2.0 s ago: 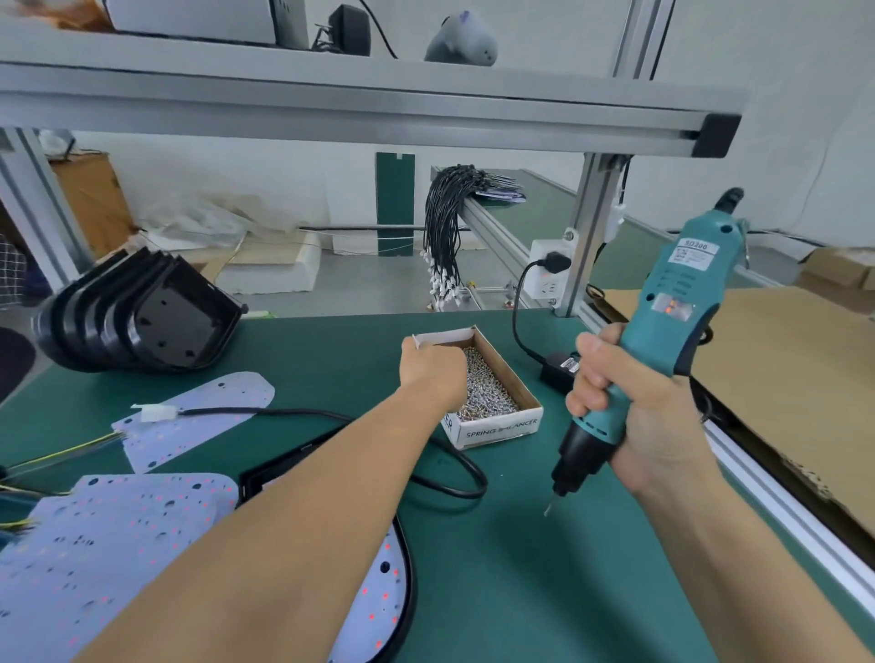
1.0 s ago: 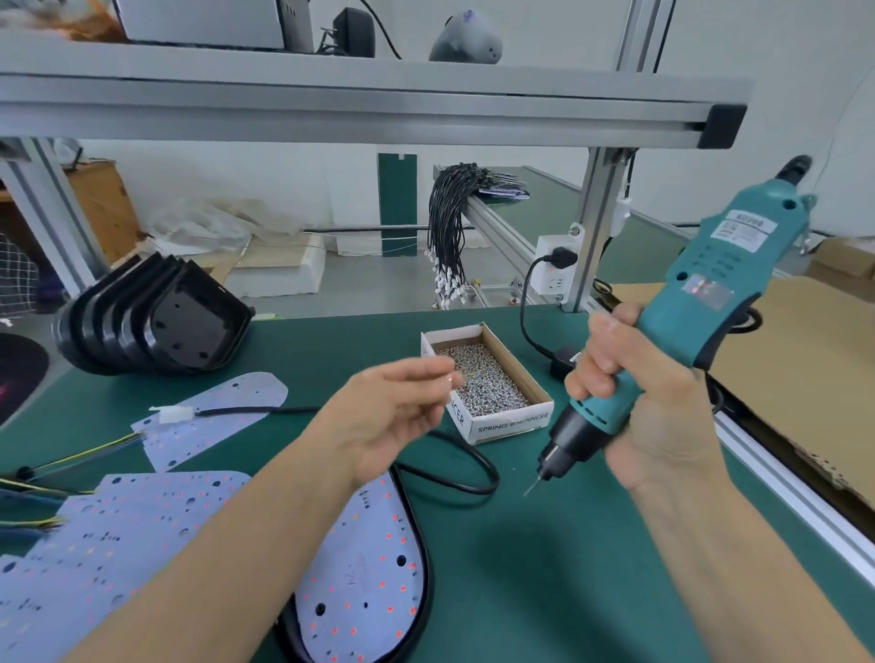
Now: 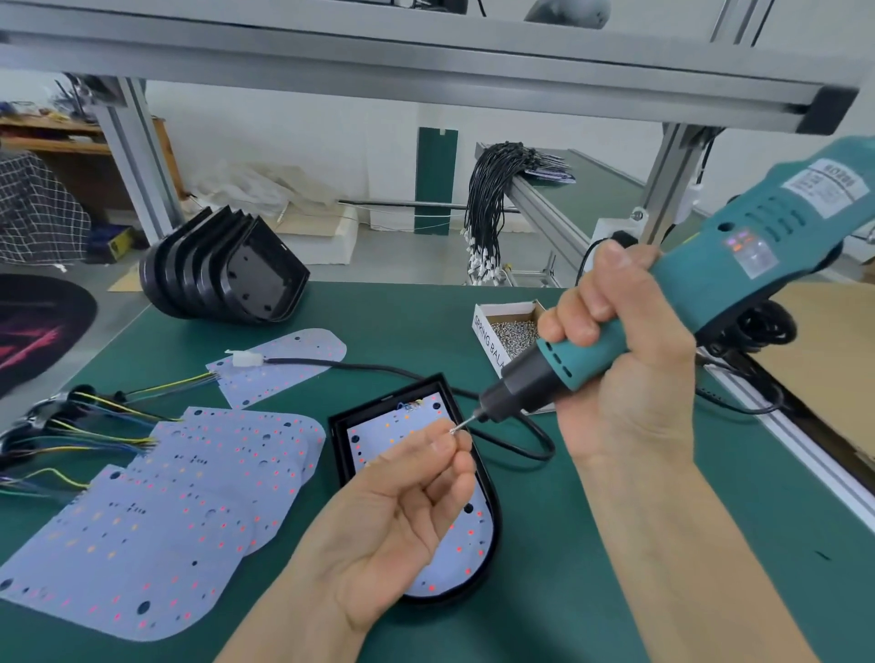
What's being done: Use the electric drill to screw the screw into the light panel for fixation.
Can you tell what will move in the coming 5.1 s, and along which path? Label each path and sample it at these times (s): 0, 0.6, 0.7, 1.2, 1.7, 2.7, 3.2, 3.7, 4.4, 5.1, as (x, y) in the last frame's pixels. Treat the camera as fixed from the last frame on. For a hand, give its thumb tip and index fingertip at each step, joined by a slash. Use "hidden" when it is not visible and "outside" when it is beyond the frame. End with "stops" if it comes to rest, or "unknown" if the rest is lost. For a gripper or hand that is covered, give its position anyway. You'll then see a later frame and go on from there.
teal electric screwdriver: (704, 280) (706, 280) (709, 280) (704, 296) (701, 320) (686, 325) (683, 313) (668, 331) (672, 329) (646, 355)
small silver screw: (453, 431) (453, 432) (453, 432) (452, 428) (444, 413) (438, 407) (446, 407) (433, 398) (445, 401) (430, 399)
left hand: (460, 457)/(468, 440) (475, 472)/(463, 435) (472, 456)/(463, 437) (451, 450)/(459, 431) (448, 432)/(457, 411) (443, 426)/(451, 404) (443, 421)/(454, 406) (444, 412)/(444, 392) (444, 413)/(455, 393) (439, 408)/(445, 383)
right hand: (591, 253)/(631, 294) (591, 253)/(631, 293) (596, 253)/(633, 293) (589, 268)/(628, 309) (595, 278)/(628, 314) (599, 274)/(630, 320) (585, 285)/(618, 303) (593, 285)/(614, 320) (589, 287)/(616, 322) (589, 303)/(599, 339)

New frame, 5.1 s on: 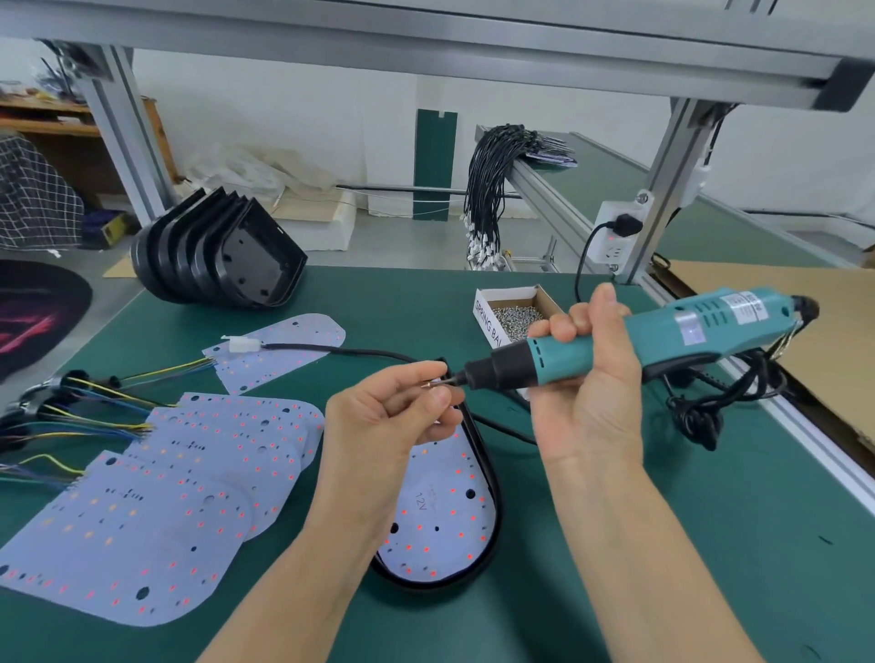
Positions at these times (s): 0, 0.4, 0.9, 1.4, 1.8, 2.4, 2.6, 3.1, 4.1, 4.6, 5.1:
teal electric screwdriver: (656, 338) (674, 327) (649, 306) (623, 309) (603, 305) (570, 293) (557, 285) (618, 287) (778, 258) (784, 265) (672, 248)
small silver screw: (432, 384) (449, 378) (472, 398) (473, 410) (467, 414) (465, 415) (464, 415) hidden hidden hidden hidden
left hand: (441, 394)/(447, 367) (391, 422)/(343, 392) (411, 442)/(391, 429) (414, 438)/(399, 431) (415, 438)/(397, 430) (418, 439)/(397, 431) (418, 440)/(399, 430) (409, 444)/(401, 431) (530, 346)/(541, 354) (543, 343)/(541, 333) (419, 421)/(433, 405)
right hand: (597, 284)/(607, 321) (615, 275)/(621, 306) (574, 281)/(605, 310) (546, 296)/(575, 313) (528, 299)/(558, 318) (512, 332)/(516, 296) (543, 303)/(509, 290) (567, 296)/(569, 295) (705, 246)/(733, 257) (706, 244)/(732, 261) (591, 224)/(611, 245)

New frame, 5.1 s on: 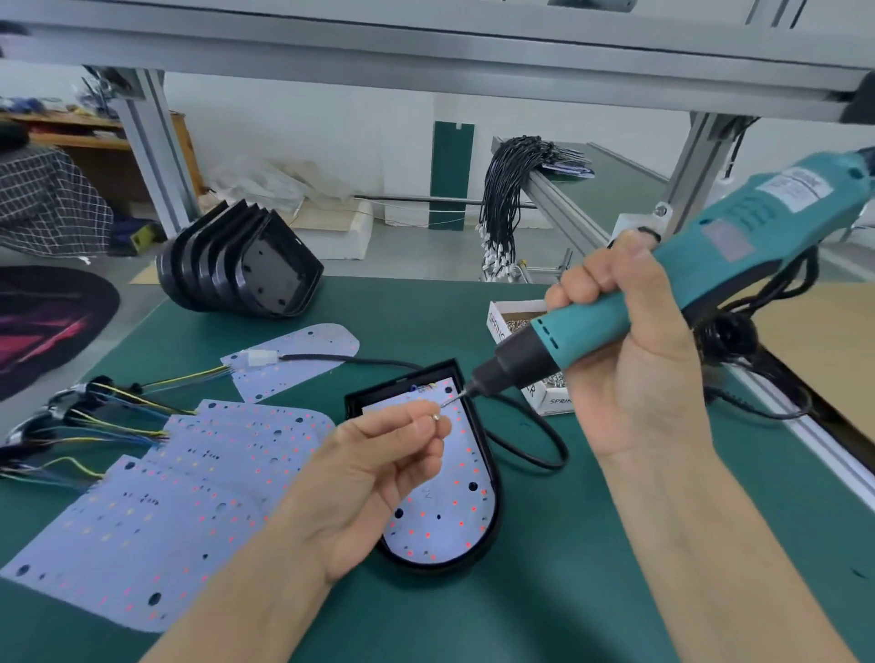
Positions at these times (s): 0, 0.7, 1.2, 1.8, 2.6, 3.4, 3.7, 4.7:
teal electric screwdriver: (690, 268) (659, 292) (667, 321) (663, 323) (645, 342) (630, 373) (615, 387) (557, 356)
black housing with white light panel and cable: (440, 478) (440, 478) (440, 478) (440, 478) (440, 478) (427, 462) (436, 461) (434, 459)
small silver screw: (437, 414) (442, 426) (441, 415) (439, 419) (432, 411) (448, 484) (454, 504) (446, 509)
left hand: (431, 436)/(445, 420) (433, 440)/(443, 433) (432, 426)/(443, 419) (426, 432)/(423, 408) (421, 425)/(414, 399) (421, 467)/(361, 494) (418, 468)/(368, 463) (420, 469)/(374, 463)
right hand: (607, 242)/(627, 263) (566, 279)/(597, 283) (570, 300)/(602, 304) (578, 298)/(609, 310) (574, 307)/(598, 324) (557, 353)/(586, 363) (546, 375)/(578, 377) (536, 370)/(505, 352)

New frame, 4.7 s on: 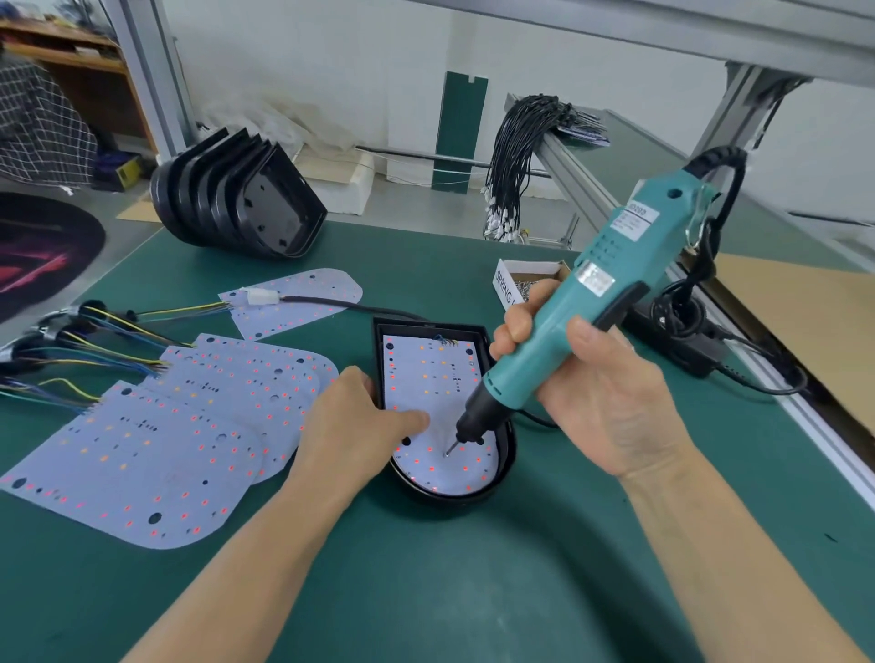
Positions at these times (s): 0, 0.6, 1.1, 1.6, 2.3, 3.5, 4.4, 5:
teal electric screwdriver: (581, 303) (587, 312) (763, 264) (869, 258) (818, 254) (663, 246) (668, 253) (651, 291)
left hand: (421, 416)/(375, 407) (420, 413)/(394, 411) (423, 368)/(368, 341) (549, 325)/(554, 339) (501, 333)/(511, 325) (419, 395)/(434, 371) (419, 388)/(432, 369) (411, 374)/(416, 360)
right hand: (560, 314)/(525, 298) (532, 348)/(521, 328) (827, 231)/(734, 244) outside/(823, 238) (752, 218)/(755, 232) (575, 225)/(596, 233) (580, 234)/(609, 238) (573, 259)/(598, 270)

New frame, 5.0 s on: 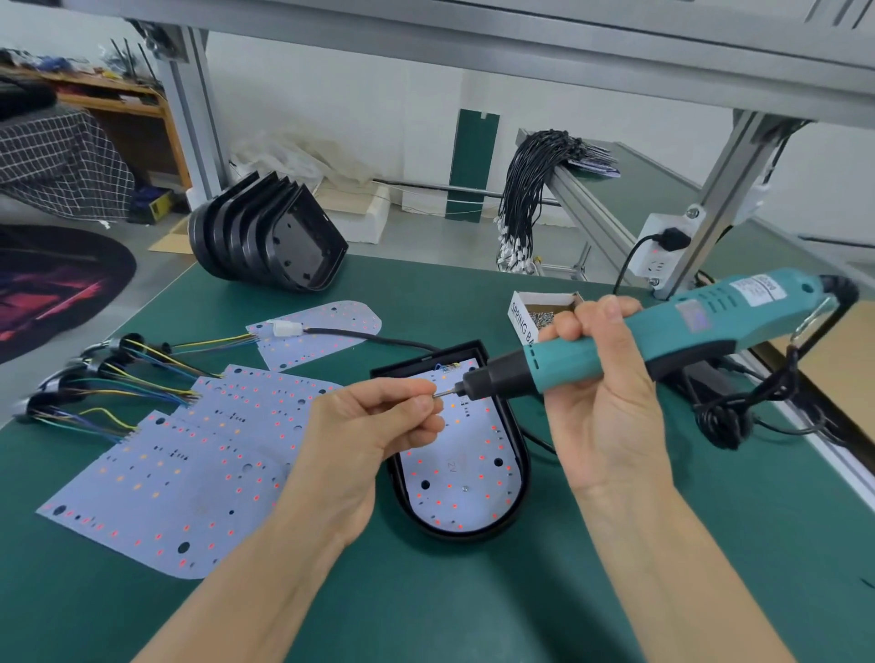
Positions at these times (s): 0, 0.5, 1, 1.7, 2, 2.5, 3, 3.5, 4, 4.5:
teal electric screwdriver: (666, 332) (664, 329) (660, 330) (600, 298) (565, 301) (540, 288) (477, 254) (497, 268) (611, 334) (579, 427)
black housing with white light panel and cable: (455, 446) (455, 446) (455, 446) (450, 442) (464, 445) (466, 446) (464, 445) (460, 443) (437, 434) (413, 419)
small silver screw: (436, 396) (439, 393) (443, 390) (431, 380) (423, 389) (408, 391) (403, 389) (402, 391) hidden hidden
left hand: (432, 408)/(437, 394) (435, 405)/(432, 383) (442, 404)/(444, 392) (421, 403)/(369, 434) (439, 415)/(424, 417) (439, 406)/(420, 410) (440, 410)/(420, 416) (437, 408)/(421, 415) (407, 408)/(400, 394) (386, 385)/(381, 366)
right hand: (588, 301)/(613, 311) (592, 299)/(613, 311) (588, 300)/(609, 309) (539, 281)/(566, 289) (508, 288)/(536, 293) (485, 286)/(511, 290) (473, 276)/(453, 265) (467, 346)/(461, 296) (581, 306)/(580, 333) (558, 456)/(591, 421)

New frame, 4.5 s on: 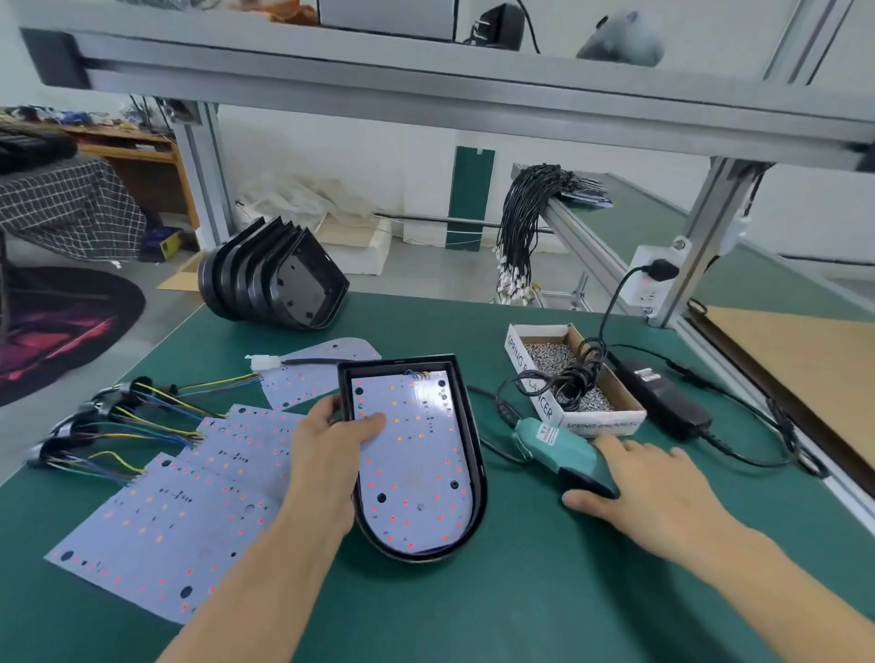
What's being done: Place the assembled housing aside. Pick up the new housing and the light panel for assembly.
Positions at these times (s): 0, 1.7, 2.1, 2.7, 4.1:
black housing with white light panel and cable: (412, 455) (834, 380) outside outside outside
left hand: (385, 422)/(380, 404) (651, 292)/(669, 300) outside outside (470, 387)/(484, 339)
right hand: (556, 490)/(589, 452) (809, 394)/(792, 400) outside outside (526, 363)/(543, 339)

